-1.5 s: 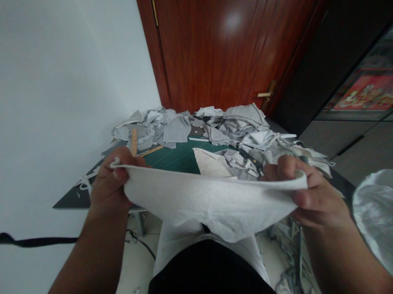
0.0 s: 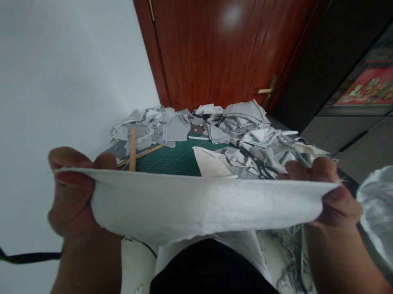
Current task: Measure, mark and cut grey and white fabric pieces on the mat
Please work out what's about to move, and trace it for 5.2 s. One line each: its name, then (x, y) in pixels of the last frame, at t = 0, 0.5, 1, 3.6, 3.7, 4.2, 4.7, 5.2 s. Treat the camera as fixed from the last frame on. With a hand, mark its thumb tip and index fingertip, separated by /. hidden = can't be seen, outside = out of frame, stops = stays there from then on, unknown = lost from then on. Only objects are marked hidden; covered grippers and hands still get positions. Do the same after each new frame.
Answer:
white fabric piece: (200, 204) (204, 182) (203, 204) (201, 173) (201, 175) (197, 176) (201, 169) (210, 187)
left hand: (69, 171)/(83, 173) (176, 152)/(166, 158) (195, 171)/(195, 178) (172, 168)/(165, 157) (172, 169)/(168, 160) (185, 177)/(183, 166) (179, 170)/(175, 148) (167, 156)/(158, 152)
right hand: (333, 192)/(325, 191) (236, 157)/(240, 159) (201, 175)/(197, 175) (227, 159)/(239, 157) (223, 164)/(232, 162) (210, 191)/(210, 175) (228, 171)/(229, 170) (247, 184)/(244, 176)

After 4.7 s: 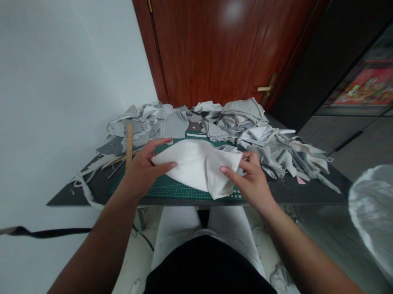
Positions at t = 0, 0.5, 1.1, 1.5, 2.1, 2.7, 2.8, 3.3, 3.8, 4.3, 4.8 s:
white fabric piece: (198, 166) (207, 184) (208, 187) (201, 191) (209, 185) (205, 200) (209, 205) (211, 190) (210, 196) (214, 200) (209, 191)
left hand: (176, 166)/(172, 145) (163, 152)/(154, 148) (145, 154)/(134, 151) (134, 152)/(124, 152) (148, 160)/(138, 158) (201, 168)/(197, 164) (203, 172)/(202, 164) (206, 184)/(199, 155) (206, 199)/(208, 174) (203, 215)/(214, 199) (194, 198)/(195, 188)
right hand: (225, 169)/(226, 168) (243, 182)/(240, 173) (272, 176)/(275, 174) (282, 184)/(285, 181) (292, 175)/(288, 172) (206, 168)/(202, 169) (202, 172)/(198, 168) (217, 168)/(209, 162) (223, 170)/(222, 167) (226, 177)/(220, 174) (234, 177)/(227, 175)

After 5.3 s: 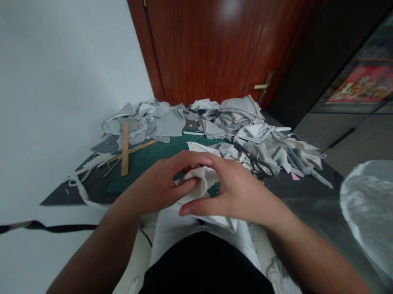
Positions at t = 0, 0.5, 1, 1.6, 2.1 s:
white fabric piece: (201, 184) (176, 199) (203, 168) (200, 168) (203, 160)
left hand: (192, 178)/(204, 162) (195, 177)/(198, 153) (178, 173)/(178, 172) (181, 168)/(178, 160) (208, 178)/(210, 159)
right hand: (187, 204)/(187, 163) (204, 177)/(195, 172) (227, 143)/(227, 145) (226, 153)/(228, 161) (200, 163)/(205, 166)

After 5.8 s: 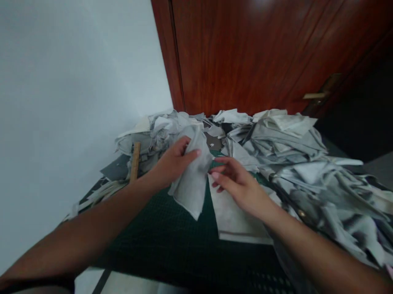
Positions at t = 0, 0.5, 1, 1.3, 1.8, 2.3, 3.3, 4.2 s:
grey fabric piece: (193, 176) (219, 281) outside hidden outside (180, 293) outside (205, 247)
left hand: (198, 149)/(196, 148) (236, 248)/(228, 233) (139, 264)/(128, 238) unknown
right hand: (216, 173)/(216, 164) (245, 250)/(242, 242) (327, 287)/(324, 270) unknown

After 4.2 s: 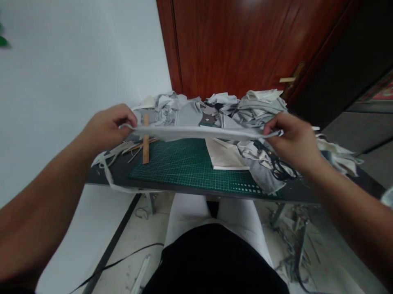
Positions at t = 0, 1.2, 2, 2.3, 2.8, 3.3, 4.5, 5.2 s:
grey fabric piece: (200, 133) (192, 159) (194, 163) (192, 161) (194, 158) (192, 158) (185, 155) (184, 160)
wooden ruler: (146, 141) (146, 141) (146, 141) (146, 141) (146, 141) (146, 141) (146, 141) (144, 128)
left hand: (133, 129)/(134, 128) (191, 176)/(198, 166) (170, 167)/(174, 164) (166, 161)/(166, 157) (186, 145)/(183, 138) (189, 143)/(193, 134) (178, 131)/(177, 129) (142, 146)/(141, 140)
right hand: (268, 140)/(263, 139) (196, 151)/(197, 142) (178, 158)/(182, 149) (189, 172)/(194, 158) (191, 176)/(193, 159) (207, 170)/(207, 158) (219, 160)/(217, 160) (194, 188)/(192, 177)

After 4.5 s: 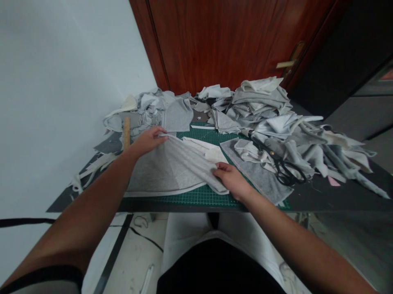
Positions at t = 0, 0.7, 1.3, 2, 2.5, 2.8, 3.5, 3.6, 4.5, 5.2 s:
grey fabric piece: (175, 167) (174, 174) (164, 172) (161, 160) (161, 172) (178, 196) (190, 169) (190, 170) (172, 179) (175, 168)
wooden ruler: (127, 135) (123, 138) (88, 191) stops
left hand: (165, 138)/(164, 135) (124, 160)/(122, 152) (165, 191)/(166, 180) (108, 128)/(102, 131) unknown
right hand: (215, 171)/(213, 170) (188, 209)/(185, 194) (187, 183)/(186, 182) (237, 119)/(231, 112) (306, 83)/(311, 91) (240, 126)/(248, 128) (214, 186)/(215, 185) (213, 190)/(215, 185) (212, 168)/(216, 162) (207, 165)/(212, 160)

